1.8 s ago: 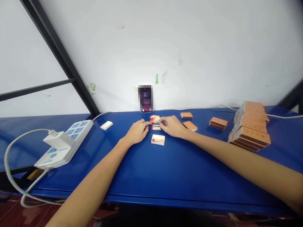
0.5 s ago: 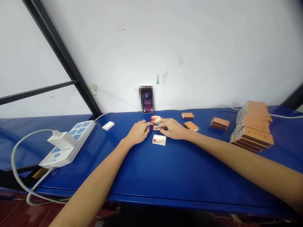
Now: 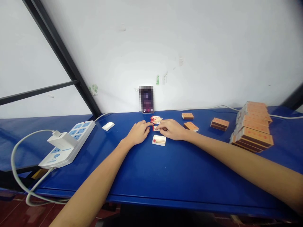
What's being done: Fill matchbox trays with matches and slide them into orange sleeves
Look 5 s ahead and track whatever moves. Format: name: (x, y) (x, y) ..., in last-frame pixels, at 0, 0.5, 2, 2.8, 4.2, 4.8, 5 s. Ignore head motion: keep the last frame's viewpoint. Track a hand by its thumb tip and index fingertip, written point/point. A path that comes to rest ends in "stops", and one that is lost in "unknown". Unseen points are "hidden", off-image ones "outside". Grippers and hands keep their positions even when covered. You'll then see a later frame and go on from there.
right hand: (161, 130)/(155, 131) (160, 129)/(155, 130) (160, 129)/(154, 129) (162, 125)/(158, 123) (162, 125)/(158, 124) (162, 126)/(158, 126) (161, 126)/(158, 127)

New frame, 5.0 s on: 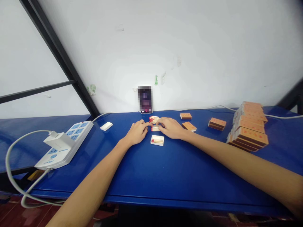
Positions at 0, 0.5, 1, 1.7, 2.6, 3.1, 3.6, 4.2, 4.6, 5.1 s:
left hand: (147, 128)/(152, 126) (147, 128)/(152, 125) (151, 128)/(153, 126) (154, 129)/(151, 129) (154, 129)/(152, 128) (151, 130)/(152, 129) (155, 130)/(154, 128) (156, 131)/(152, 131) (156, 131)/(152, 132) (156, 135)/(152, 139)
right hand: (160, 126)/(157, 127) (162, 126)/(158, 126) (157, 129)/(157, 130) (158, 129)/(160, 131) (157, 128)/(158, 129) (157, 130)/(160, 131) (158, 130)/(159, 132) (157, 132)/(160, 133) (159, 132)/(162, 133) (160, 136)/(163, 140)

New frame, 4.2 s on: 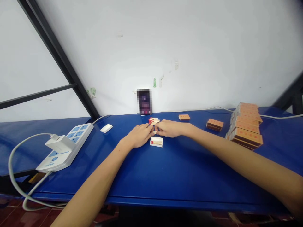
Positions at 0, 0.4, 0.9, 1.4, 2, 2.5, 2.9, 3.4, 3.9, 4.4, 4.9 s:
small bunch of red-tipped matches: (154, 132) (156, 132) (156, 136) (156, 138) (157, 143) (157, 144) (158, 144) hidden hidden hidden hidden
left hand: (155, 133)/(152, 133) (155, 133)/(152, 134) (156, 136)/(152, 141) (155, 139)/(152, 140) (157, 148)/(153, 144) (156, 142)/(148, 143) (154, 142)/(149, 142) (152, 130)/(148, 135) (151, 130)/(152, 123) (151, 130)/(152, 124) (150, 130)/(152, 126)
right hand: (156, 133)/(159, 134) (158, 133)/(161, 135) (159, 138)/(162, 141) (162, 138)/(162, 139) (160, 138)/(160, 139) (164, 141)/(166, 143) (162, 145)/(166, 145) (161, 129)/(164, 132) (160, 125)/(158, 122) (157, 124)/(158, 125) (157, 124)/(158, 126)

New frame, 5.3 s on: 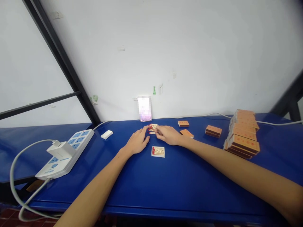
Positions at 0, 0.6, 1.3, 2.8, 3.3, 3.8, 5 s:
left hand: (149, 136)/(151, 127) (148, 136)/(152, 130) (149, 136)/(151, 132) (149, 138)/(153, 136) (148, 137)/(151, 132) (149, 137)/(151, 134) (149, 138)/(151, 135)

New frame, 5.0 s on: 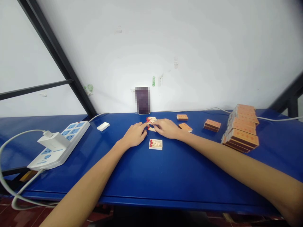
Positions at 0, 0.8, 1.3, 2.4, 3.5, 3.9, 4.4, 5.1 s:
left hand: (146, 131)/(149, 128) (145, 126)/(143, 132) (145, 129)/(147, 130) (145, 127)/(147, 129) (144, 128)/(148, 126) stops
right hand: (155, 127)/(151, 127) (152, 129)/(151, 129) (153, 129)/(150, 130) (152, 130)/(150, 128) (152, 130)/(150, 131) (157, 126)/(152, 125) (157, 127)/(152, 127) (158, 123)/(156, 123)

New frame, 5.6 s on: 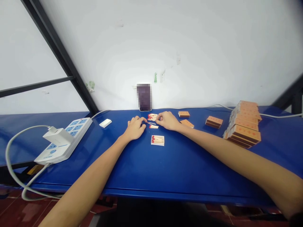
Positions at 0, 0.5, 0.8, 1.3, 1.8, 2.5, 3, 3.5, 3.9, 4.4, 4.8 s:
left hand: (144, 124)/(147, 123) (145, 124)/(148, 124) (146, 125)/(149, 121) (147, 125)/(150, 123) (145, 124)/(150, 122) (147, 125)/(151, 124) (152, 128)/(151, 127) stops
right hand: (157, 121)/(157, 122) (157, 122)/(157, 123) (156, 123)/(155, 123) (157, 121)/(153, 122) (161, 127)/(155, 123) (159, 126)/(154, 124) (154, 128)/(154, 128) (154, 126)/(157, 128) (154, 126)/(157, 128) (152, 126)/(155, 126) (154, 127)/(155, 127)

